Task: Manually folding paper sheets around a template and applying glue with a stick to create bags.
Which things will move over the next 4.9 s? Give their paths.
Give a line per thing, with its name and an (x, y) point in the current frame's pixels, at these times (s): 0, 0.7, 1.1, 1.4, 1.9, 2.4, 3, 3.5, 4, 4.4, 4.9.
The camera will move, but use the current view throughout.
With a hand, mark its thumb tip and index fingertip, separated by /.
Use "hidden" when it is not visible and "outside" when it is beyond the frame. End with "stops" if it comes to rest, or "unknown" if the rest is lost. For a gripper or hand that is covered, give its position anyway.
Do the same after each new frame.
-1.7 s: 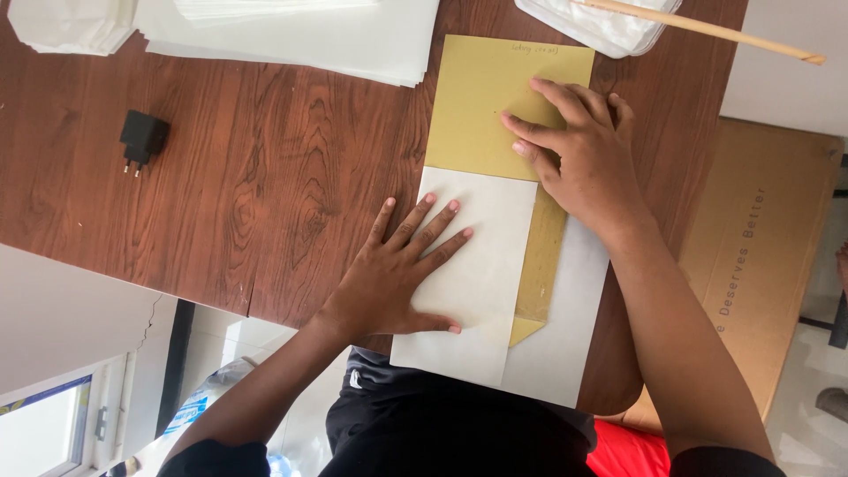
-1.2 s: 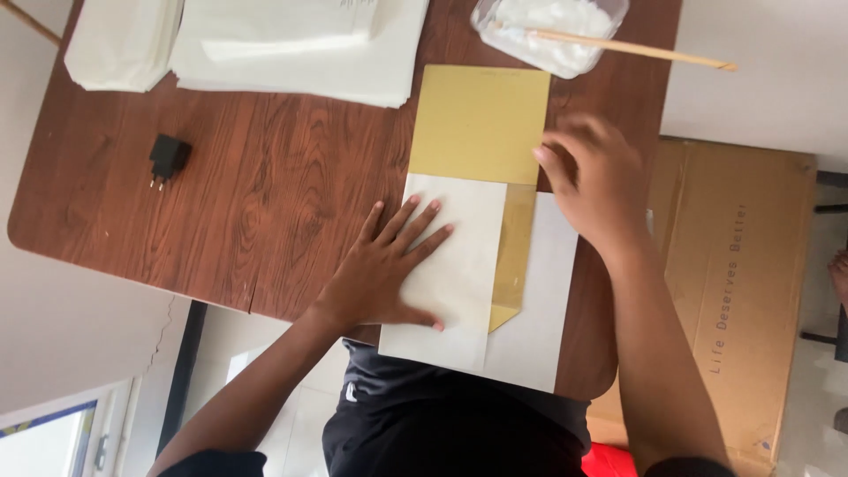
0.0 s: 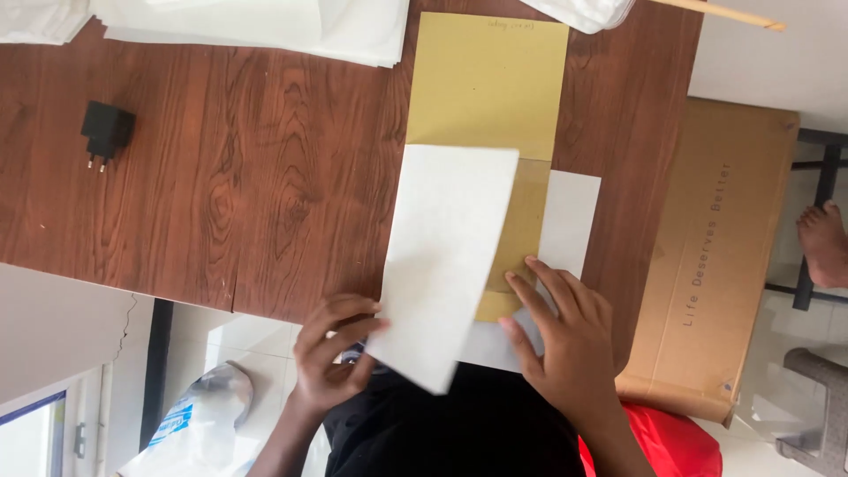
white paper sheet: (457, 265) (383, 245) (387, 245) (386, 248) (393, 244) (393, 258) (397, 255) (397, 257) (394, 250) (393, 260) (477, 265)
yellow cardboard template: (484, 143) (480, 170) (493, 169) (491, 166) (502, 169) (501, 183) (500, 185) (507, 189) (508, 177) (504, 183) (507, 136)
left hand: (374, 347)/(383, 325) (315, 319)/(312, 309) (318, 324)/(312, 329) (315, 324)/(308, 333) (313, 320)/(308, 325) (313, 323)/(306, 332) (311, 329)/(303, 320) (311, 331)/(298, 315) (309, 330)/(279, 310) (303, 331)/(293, 321) (465, 379)/(453, 377)
right hand: (508, 318)/(513, 276) (492, 326)/(504, 288) (488, 324)/(498, 292) (492, 327)/(499, 292) (503, 333)/(510, 299) (497, 333)/(515, 314) (499, 338)/(516, 319) (497, 334)/(518, 319) (500, 335)/(518, 321) (497, 333)/(518, 321) (520, 341)/(529, 325)

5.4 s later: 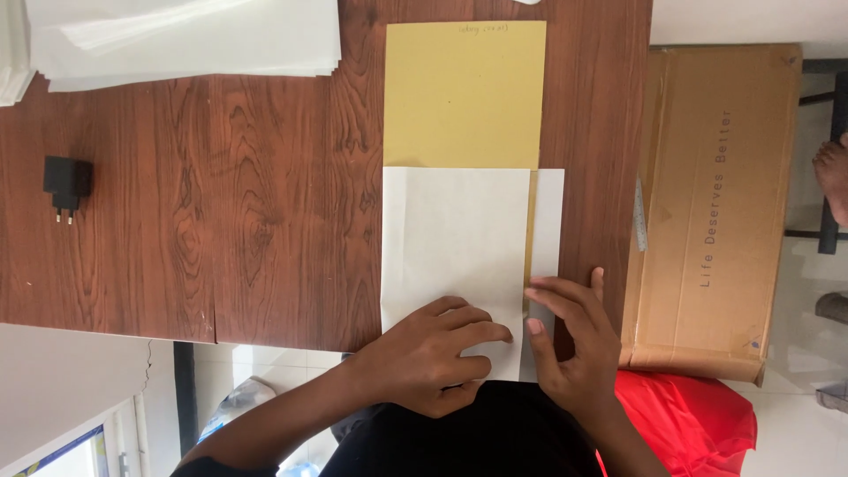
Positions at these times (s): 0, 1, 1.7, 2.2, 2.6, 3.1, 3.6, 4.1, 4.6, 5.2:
white paper sheet: (466, 265) (462, 282) (455, 281) (458, 283) (463, 285) (470, 284) (468, 282) (472, 277) (482, 274) (479, 269)
left hand: (481, 370)/(466, 375) (414, 285)/(413, 226) (414, 291)/(423, 224) (422, 308)/(428, 232) (467, 335)/(472, 236) (473, 346)/(477, 240) (482, 340)/(481, 232) (490, 337)/(485, 227) (481, 294)/(486, 214) (482, 331)/(494, 203)
right hand: (534, 317)/(530, 298) (499, 264)/(491, 251) (399, 124)/(372, 89) (400, 119)/(375, 83) (395, 117)/(384, 56) (388, 114)/(382, 49) (400, 109)/(389, 45) (494, 269)/(479, 248) (509, 267)/(504, 243) (500, 380)/(485, 305)

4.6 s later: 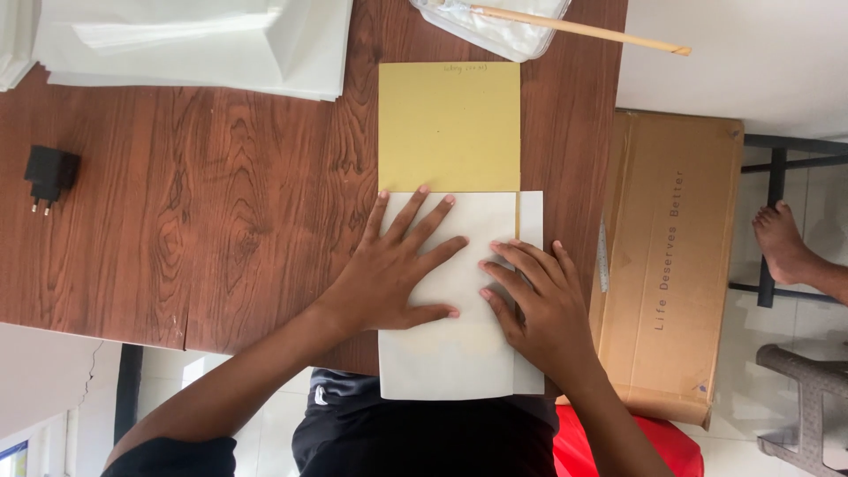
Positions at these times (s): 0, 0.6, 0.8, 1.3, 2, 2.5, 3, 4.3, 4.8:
white paper sheet: (461, 294) (459, 289) (462, 292) (463, 298) (452, 293) (446, 293) stops
left hand: (459, 314)/(468, 239) (458, 349)/(476, 229) (457, 352)/(476, 231) (471, 340)/(477, 229) (468, 319)/(478, 230) (472, 314)/(486, 224) (475, 284)/(490, 219) (481, 276)/(504, 220) (480, 274)/(500, 224)
right hand: (486, 290)/(483, 267) (471, 397)/(462, 323) (489, 430)/(479, 352) (521, 325)/(538, 302) (521, 304)/(568, 276) (511, 310)/(514, 298) (490, 318)/(496, 309) (486, 448)/(490, 371) (516, 289)/(507, 254)

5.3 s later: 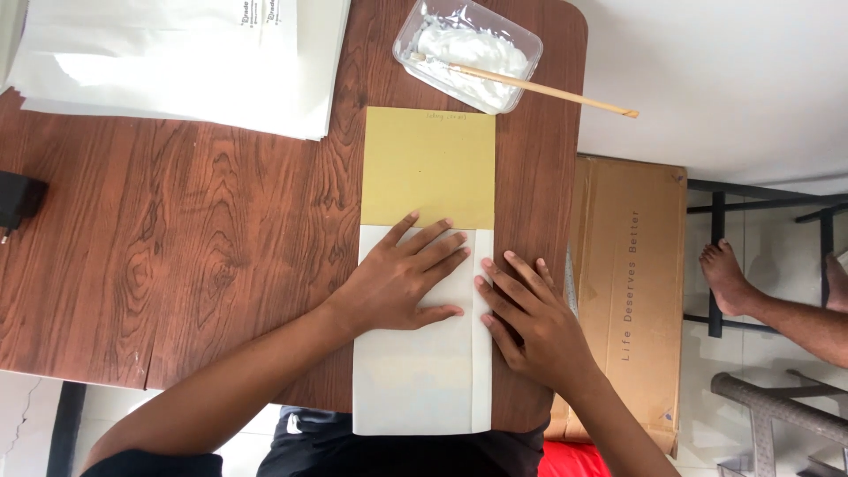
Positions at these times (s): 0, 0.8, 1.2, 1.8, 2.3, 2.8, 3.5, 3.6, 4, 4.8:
wooden glue brush: (527, 85) (527, 55) outside (631, 16) (574, 33) (562, 186) (549, 345) (548, 346) (555, 341) (568, 331)
left hand: (461, 313)/(466, 256) (438, 301)/(459, 262) (439, 303)/(448, 265) (428, 308)/(444, 264) (430, 322)/(449, 265) (438, 305)/(444, 256) (445, 304)/(453, 251) (444, 304)/(452, 251) (442, 305)/(455, 250) (441, 350)/(456, 249)
right hand: (484, 314)/(473, 284) (594, 43)/(569, 48) outside outside/(677, 34) (690, 34)/(647, 88) unknown

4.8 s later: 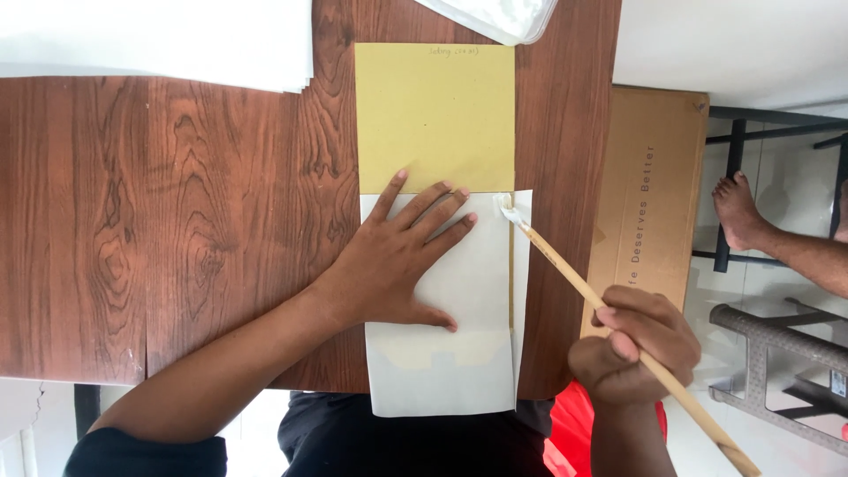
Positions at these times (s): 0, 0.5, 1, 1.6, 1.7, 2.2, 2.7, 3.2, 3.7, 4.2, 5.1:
wooden glue brush: (612, 318) (644, 323) (642, 201) (628, 325) (649, 345) (637, 308) (623, 247) (622, 337) (611, 383) (621, 339) (628, 339)
left hand: (460, 329)/(473, 217) (458, 345)/(476, 217) (457, 351)/(474, 217) (458, 352)/(476, 217) (458, 352)/(475, 216) (459, 354)/(476, 217) (458, 352)/(474, 217) (456, 354)/(473, 220) (457, 354)/(473, 218) (457, 353)/(472, 215) (474, 312)/(480, 218)
right hand: (632, 338)/(612, 314) (678, 343)/(653, 311) (662, 203)/(630, 192) (637, 333)/(612, 308) (642, 357)/(622, 323) (653, 335)/(626, 299) (640, 235)/(613, 241) (622, 351)/(613, 332) (625, 405)/(605, 369) (634, 346)/(611, 326) (647, 362)/(629, 327)

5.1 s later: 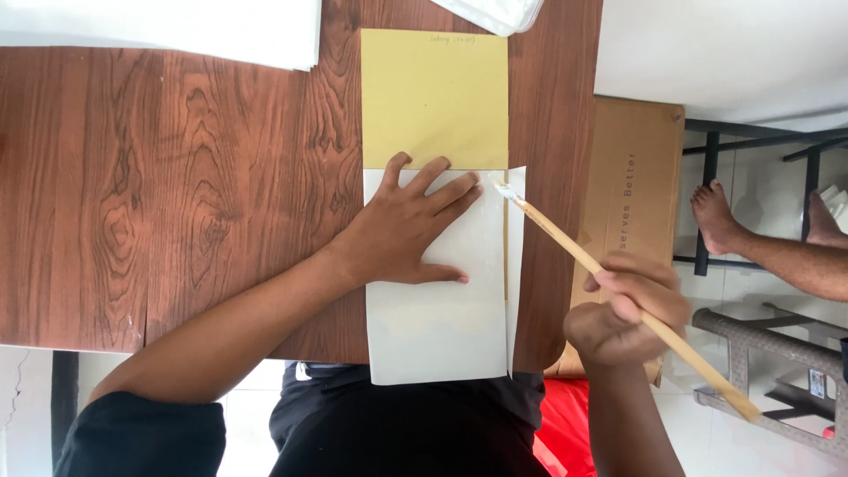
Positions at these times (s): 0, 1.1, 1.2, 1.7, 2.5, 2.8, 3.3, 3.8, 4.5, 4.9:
wooden glue brush: (612, 285) (635, 369) (638, 341) (633, 291) (611, 357) (732, 196) outside outside (737, 127) (603, 400)
left hand: (469, 280)/(475, 190) (466, 323)/(475, 197) (467, 322)/(476, 196) (463, 324)/(471, 197) (463, 322)/(472, 196) (463, 324)/(471, 195) (462, 325)/(468, 196) (462, 323)/(469, 196) (463, 319)/(462, 215) (468, 336)/(468, 211)
right hand: (630, 301)/(614, 277) (663, 378)/(617, 356) (678, 365)/(624, 337) (636, 295)/(615, 302) (633, 378)/(603, 350) outside/(837, 183) outside outside outside/(817, 137) (670, 467)/(649, 433)

